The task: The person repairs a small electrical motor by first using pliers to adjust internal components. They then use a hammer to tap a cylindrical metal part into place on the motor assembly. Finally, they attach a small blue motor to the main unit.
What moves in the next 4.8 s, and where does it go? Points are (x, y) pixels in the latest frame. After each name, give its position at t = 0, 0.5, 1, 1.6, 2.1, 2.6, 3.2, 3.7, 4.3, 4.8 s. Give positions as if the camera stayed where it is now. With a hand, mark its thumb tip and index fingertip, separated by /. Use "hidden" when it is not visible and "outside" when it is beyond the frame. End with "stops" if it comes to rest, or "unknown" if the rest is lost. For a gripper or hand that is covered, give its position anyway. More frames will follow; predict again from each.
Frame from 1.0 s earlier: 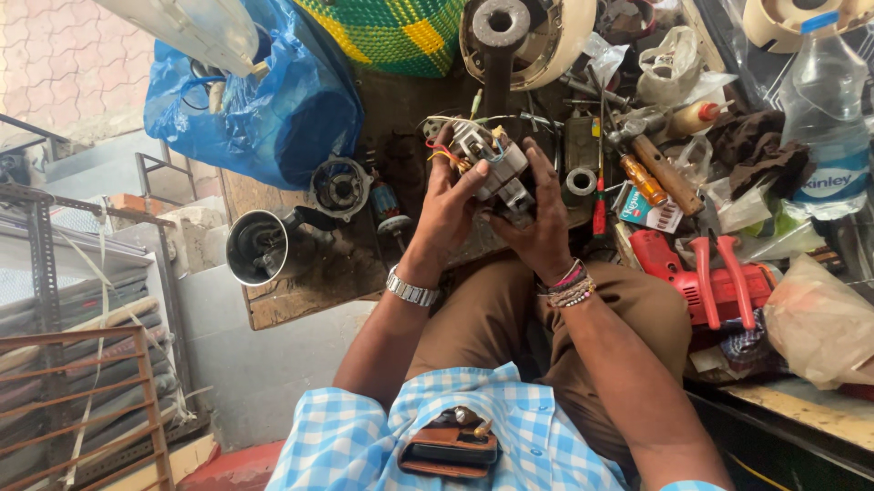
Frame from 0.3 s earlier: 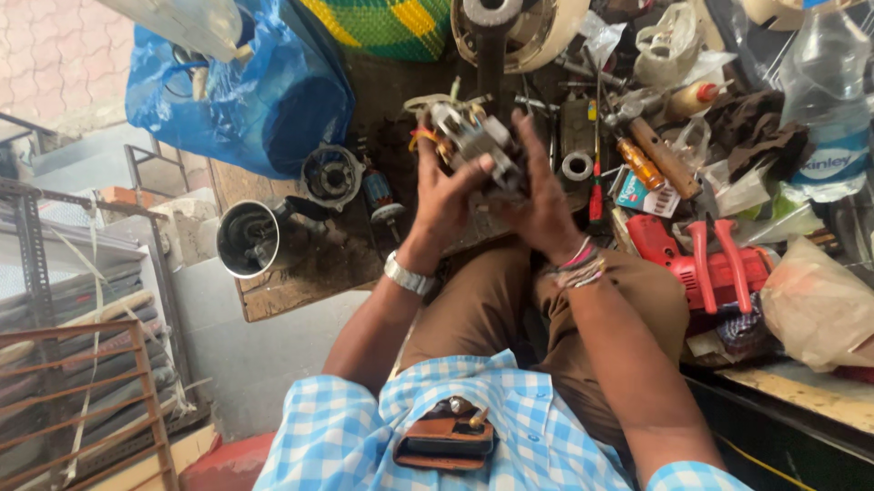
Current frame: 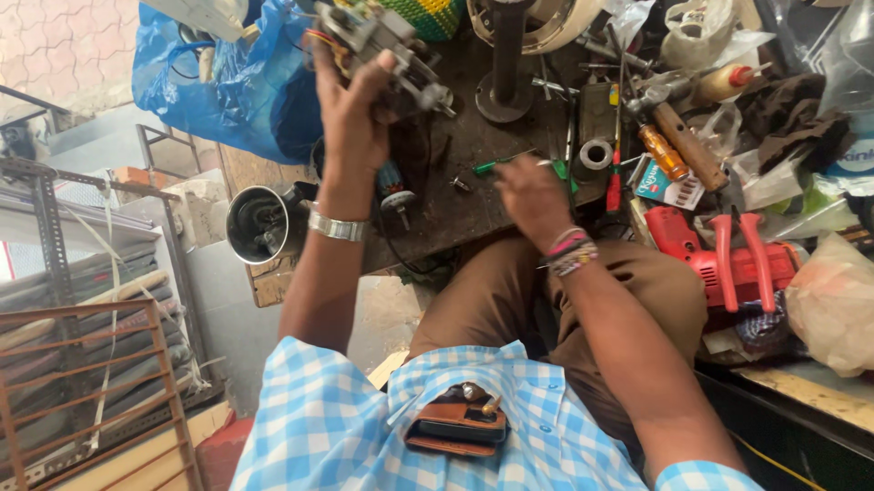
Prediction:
grey electric motor with wires: (382, 55) (385, 101) (386, 112) (372, 103) (351, 93) (333, 93) (326, 98) (319, 101) (323, 112) (370, 132)
small blue motor armature: (392, 185) (392, 185) (392, 185) (390, 175) (408, 128) (393, 84) (398, 102) stops
dark brown cloth: hidden hidden hidden hidden hidden hidden hidden (393, 94) (361, 230) (387, 242)
left hand: (382, 65)/(336, 11) (376, 104)/(353, 64) (371, 108)/(359, 74) (347, 95)/(344, 64) (326, 86)/(322, 53) (307, 87)/(295, 55) (300, 92)/(289, 57) (289, 92)/(284, 58) (294, 105)/(289, 67) (349, 130)/(342, 94)
right hand: (497, 186)/(500, 165) (476, 188)/(457, 173) (512, 162)/(502, 152) (396, 239)/(401, 182) (431, 167)/(424, 130) (420, 134)/(406, 92) (416, 131)/(416, 120) (466, 16)/(455, 20) (403, 229)/(390, 213) (417, 202)/(428, 197)

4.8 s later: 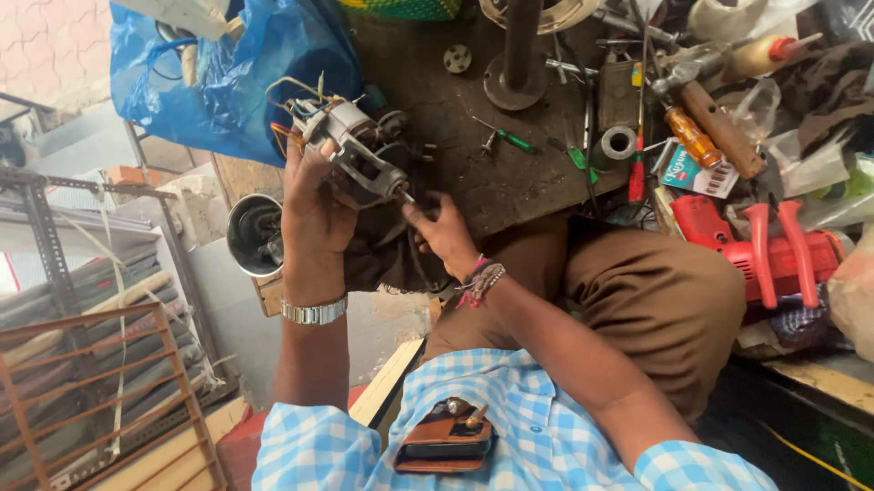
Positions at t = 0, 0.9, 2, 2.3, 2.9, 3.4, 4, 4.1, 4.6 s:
grey electric motor with wires: (350, 147) (392, 167) (441, 178) (440, 173) (436, 172) (440, 174) (451, 146) (451, 151) (466, 145)
dark brown cloth: (382, 248) (386, 247) (343, 235) stops
short hollow metal cylinder: (617, 143) (617, 143) (519, 179) (496, 187) (496, 197) stops
small rectangular tin box: (620, 94) (620, 94) (620, 94) (620, 94) (608, 90) (793, 66) (769, 74) stops
thin metal rod: hidden hidden hidden hidden hidden (609, 104) (561, 121) (555, 123) (499, 143)
left hand: (326, 149)/(317, 107) (377, 168)/(372, 129) (439, 184)/(416, 144) (436, 182)/(416, 144) (434, 181)/(413, 142) (435, 181)/(414, 143) (443, 146)/(430, 119) (439, 142)/(434, 122) (441, 132)/(440, 122)
right hand: (411, 207)/(422, 199) (405, 165)/(391, 157) (590, 173)/(590, 142) (512, 210)/(497, 174) (611, 127)/(605, 47) (801, 109)/(823, 22) (595, 127)/(596, 130) (595, 125)/(597, 128) (519, 158)/(522, 150)

